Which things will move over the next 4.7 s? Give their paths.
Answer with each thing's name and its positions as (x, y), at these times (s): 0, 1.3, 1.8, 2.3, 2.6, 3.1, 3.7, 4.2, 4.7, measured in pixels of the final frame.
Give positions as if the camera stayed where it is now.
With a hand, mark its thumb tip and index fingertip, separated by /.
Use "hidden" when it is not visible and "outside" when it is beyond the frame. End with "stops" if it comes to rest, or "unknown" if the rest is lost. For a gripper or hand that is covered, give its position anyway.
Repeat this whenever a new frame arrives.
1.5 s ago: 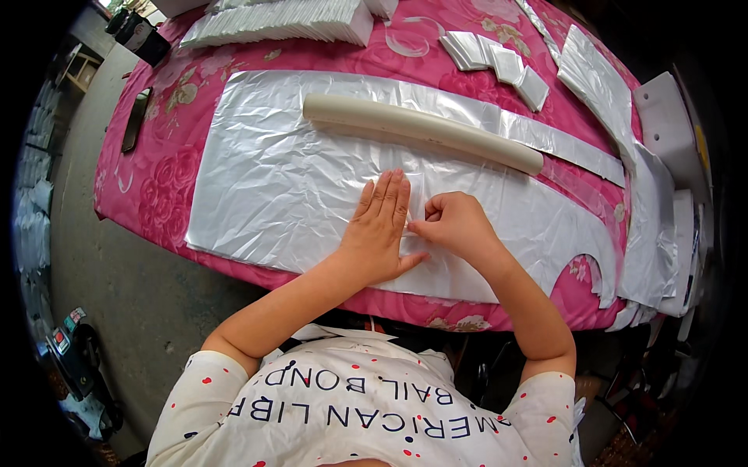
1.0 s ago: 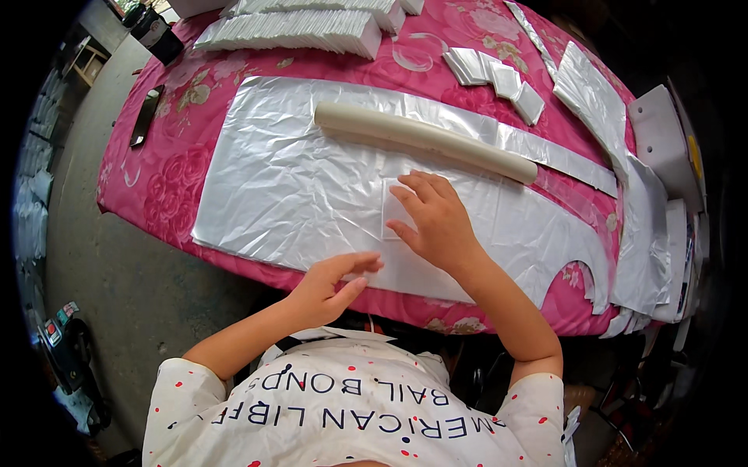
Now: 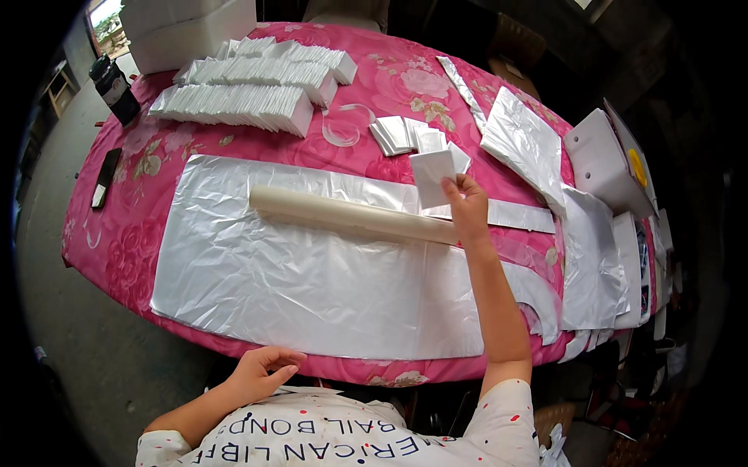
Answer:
cream plastic tube: (368, 219) (394, 294) (399, 295) stops
folded white plastic square: (434, 177) (468, 174) stops
thin white plastic apron: (333, 269) (333, 269) (345, 260) (344, 265) (320, 266) (318, 260) (317, 255) (321, 255) (318, 241)
left hand: (294, 369)/(302, 357) (397, 337)/(409, 293) (404, 338)/(418, 297) (399, 332)/(400, 327) (223, 280)/(224, 281) (350, 314)/(366, 283) (377, 311)/(383, 273) (378, 313)/(385, 275) (383, 313)/(390, 275)
right hand: (440, 184)/(439, 183) (436, 324)/(448, 295) (542, 308)/(546, 301) (385, 375)/(394, 359) (384, 378)/(410, 357) (379, 383)/(400, 381) (396, 280)/(406, 302) (513, 200)/(510, 190) (259, 218)/(257, 194)

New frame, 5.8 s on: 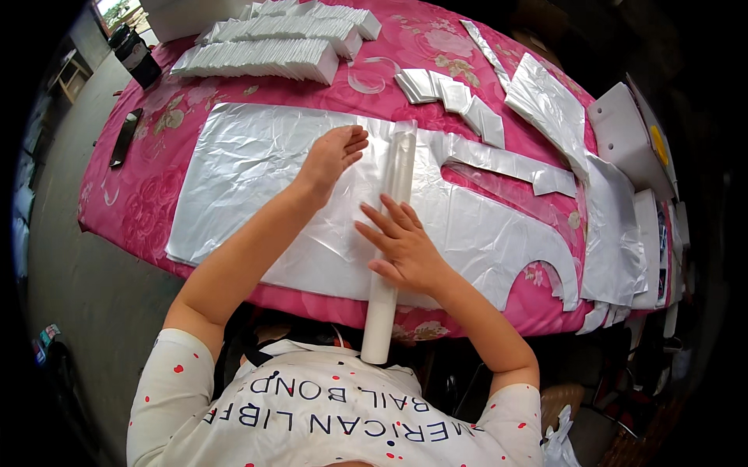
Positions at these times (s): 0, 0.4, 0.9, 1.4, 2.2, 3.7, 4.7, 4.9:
cream plastic tube: (392, 239) (260, 221) (203, 197) (206, 194) (292, 191) (299, 284) (349, 219) (349, 219)
thin white plastic apron: (327, 210) (248, 201) (208, 191) (218, 178) (304, 168) (331, 251) (372, 211) (375, 205)
left hand: (343, 126)/(357, 129) (171, 225)/(192, 216) (207, 292)/(176, 260) (213, 307)/(250, 273) (304, 304)/(314, 274) (273, 349)/(282, 332) (336, 313)/(358, 276) (337, 332)/(362, 282)
right hand: (362, 266)/(358, 225) (268, 252)/(253, 224) (181, 200)/(182, 170) (194, 169)/(209, 150) (275, 170)/(291, 145) (391, 179)/(391, 187) (406, 146)/(406, 152) (409, 143)/(409, 145)

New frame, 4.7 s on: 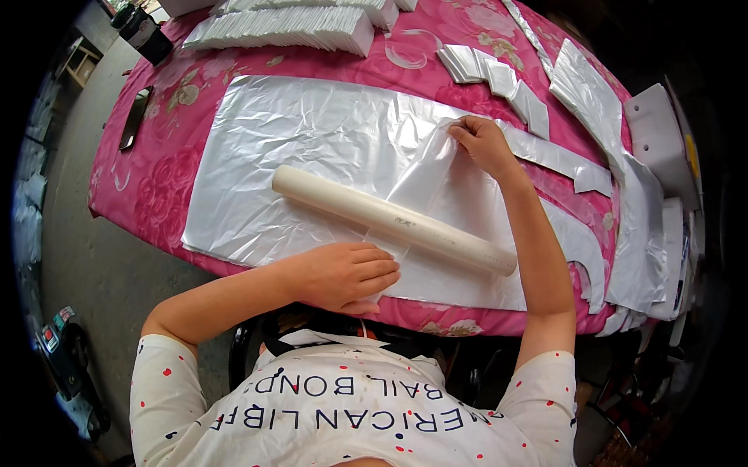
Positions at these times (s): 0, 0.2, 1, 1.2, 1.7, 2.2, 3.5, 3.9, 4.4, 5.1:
cream plastic tube: (397, 222) (397, 222) (511, 178) (417, 265) (435, 138) stops
thin white plastic apron: (415, 198) (418, 192) (410, 215) (411, 217) (406, 223) (396, 267) (411, 199) (415, 198) (408, 255) (407, 214)
left hand: (371, 307)/(397, 269) (370, 326)/(399, 274) (369, 330)/(406, 292) (383, 324)/(414, 301) (376, 324)/(406, 305) (371, 304)/(397, 272) (392, 251)/(402, 207) (386, 235)/(402, 212) (375, 265)/(402, 237) (390, 234)/(382, 173)
right hand: (451, 129)/(451, 135) (455, 126)/(453, 128) (522, 220)/(529, 187) (445, 275)/(436, 242) (455, 151)/(444, 123) (415, 281)/(399, 256) (420, 235)/(413, 200) (438, 218)/(420, 194) (429, 262)/(419, 247) (420, 217)/(426, 233)

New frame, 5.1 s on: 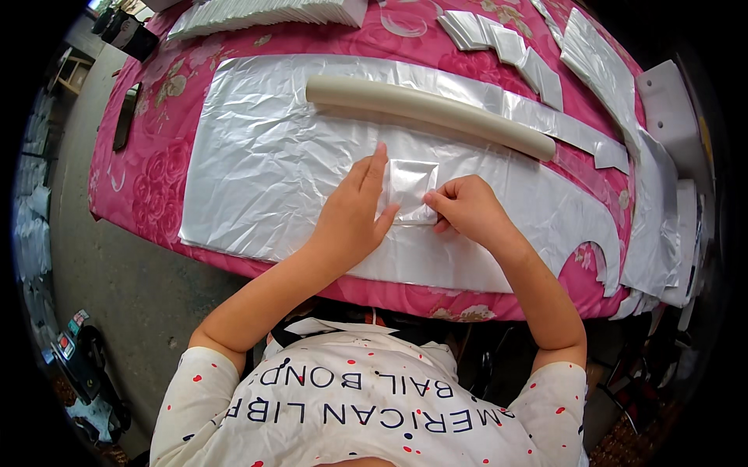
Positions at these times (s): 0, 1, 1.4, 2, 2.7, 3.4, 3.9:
thin white plastic apron: (413, 193) (406, 189) (481, 134) (547, 87) (512, 65) hidden hidden
bunch of folded white plastic squares: (503, 43) (503, 43) (503, 43) (503, 43) (488, 42) (469, 12) (459, 171)
left hand: (395, 215)/(383, 150) (338, 299)/(351, 292) (309, 311)/(310, 303) (340, 297)/(346, 280) (435, 30)/(420, 40) (475, 23)/(463, 24) (444, 222)/(445, 154)
right hand: (427, 195)/(434, 212) (369, 206)/(375, 160) (294, 319)/(286, 291) (556, 94)/(556, 97) (515, 63)/(524, 71) (482, 35)/(500, 32) (450, 210)/(481, 154)

